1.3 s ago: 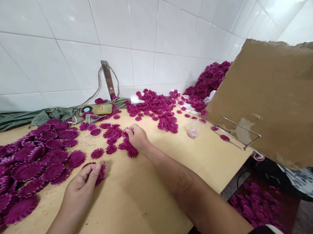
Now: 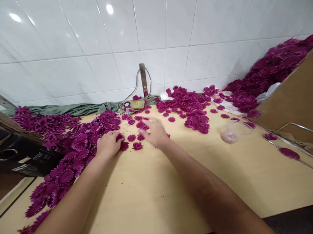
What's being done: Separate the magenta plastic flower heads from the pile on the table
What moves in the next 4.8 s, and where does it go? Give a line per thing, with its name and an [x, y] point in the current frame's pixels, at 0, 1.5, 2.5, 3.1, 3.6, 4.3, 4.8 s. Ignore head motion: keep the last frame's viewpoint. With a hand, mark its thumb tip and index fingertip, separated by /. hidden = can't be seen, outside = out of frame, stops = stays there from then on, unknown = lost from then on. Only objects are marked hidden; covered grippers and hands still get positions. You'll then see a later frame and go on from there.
layered magenta flower head: [122, 144] [116, 131] hidden hidden hidden hidden hidden
layered magenta flower head: [137, 146] [137, 146] [136, 142] [143, 134] [137, 139] [140, 136] [138, 136]
left hand: [121, 137]/[121, 135] [120, 129]/[121, 129] [138, 136]/[135, 140] [142, 135]/[138, 137] stops
right hand: [140, 132]/[141, 124] [141, 128]/[143, 128] [130, 142]/[133, 144] [143, 130]/[147, 136] [136, 135]/[138, 131] [145, 127]/[143, 131] [166, 117]/[162, 117]

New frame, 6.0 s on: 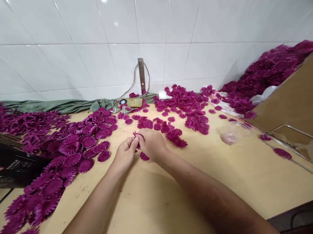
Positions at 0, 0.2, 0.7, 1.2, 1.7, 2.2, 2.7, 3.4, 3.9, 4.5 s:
left hand: [141, 135]/[139, 146] [145, 138]/[140, 147] [137, 135]/[133, 146] [147, 139]/[142, 146] [143, 138]/[137, 147] [137, 134]/[140, 143] [143, 138]/[138, 148] [141, 138]/[138, 143] [141, 138]/[138, 145] [140, 141]/[138, 138]
right hand: [137, 136]/[137, 140] [151, 122]/[149, 128] [131, 146]/[133, 139] [144, 129]/[143, 134] [148, 126]/[153, 119] [137, 138]/[134, 139] [158, 119]/[157, 118] [140, 133]/[144, 126] [143, 133]/[143, 127] [142, 131]/[147, 135]

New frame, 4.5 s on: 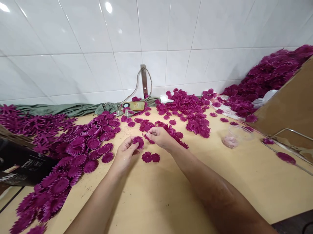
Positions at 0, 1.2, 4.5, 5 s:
clear plastic tub: [235, 136] [235, 136] [253, 142] [235, 140]
right hand: [145, 134]/[149, 138] [136, 143]/[139, 140] [244, 135]/[242, 135] [225, 139]/[226, 134]

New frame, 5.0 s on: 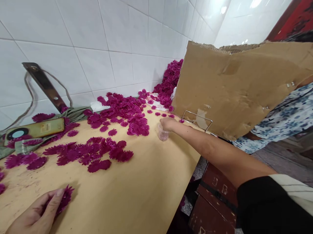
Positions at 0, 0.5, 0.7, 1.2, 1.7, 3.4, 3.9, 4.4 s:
clear plastic tub: [163, 131] [164, 140] [164, 148] [168, 153] [158, 155] [132, 189] [135, 219] [116, 221]
right hand: [160, 131]/[160, 126] [162, 141]/[160, 137] [161, 146]/[158, 145] [160, 148]/[158, 151] [155, 150]/[154, 151] unknown

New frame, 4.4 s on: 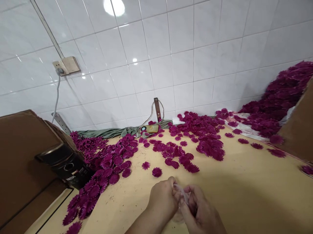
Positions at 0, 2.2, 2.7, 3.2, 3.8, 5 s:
clear plastic tub: [180, 201] [165, 198] [171, 188] [199, 189] [220, 176] [239, 200]
left hand: [177, 194]/[177, 192] [167, 218]/[162, 221] [184, 214]/[181, 212] [169, 173]/[172, 173] [225, 211]/[196, 167] [246, 217]/[229, 186]

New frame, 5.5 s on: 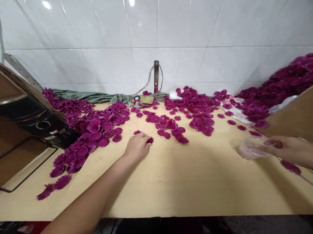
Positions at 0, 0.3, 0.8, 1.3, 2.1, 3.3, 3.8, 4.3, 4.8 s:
layered magenta flower head: [149, 140] [153, 137] [161, 140] [160, 137] [163, 154] [176, 148] [165, 140] [139, 132] [159, 138]
left hand: [150, 142]/[152, 140] [152, 134]/[153, 139] [161, 133]/[155, 141] [160, 134]/[159, 137] [141, 130]/[141, 131] [159, 139]/[163, 137] [171, 144]/[170, 139] [145, 128]/[142, 130] [161, 135]/[155, 141]
right hand: [253, 135]/[264, 151] [203, 136]/[205, 135] [157, 140]/[159, 140] [159, 136]/[160, 139] [162, 152]/[162, 153] [173, 138]/[175, 149] [165, 139]/[169, 146] [167, 151]/[165, 153] [152, 143]/[155, 138]

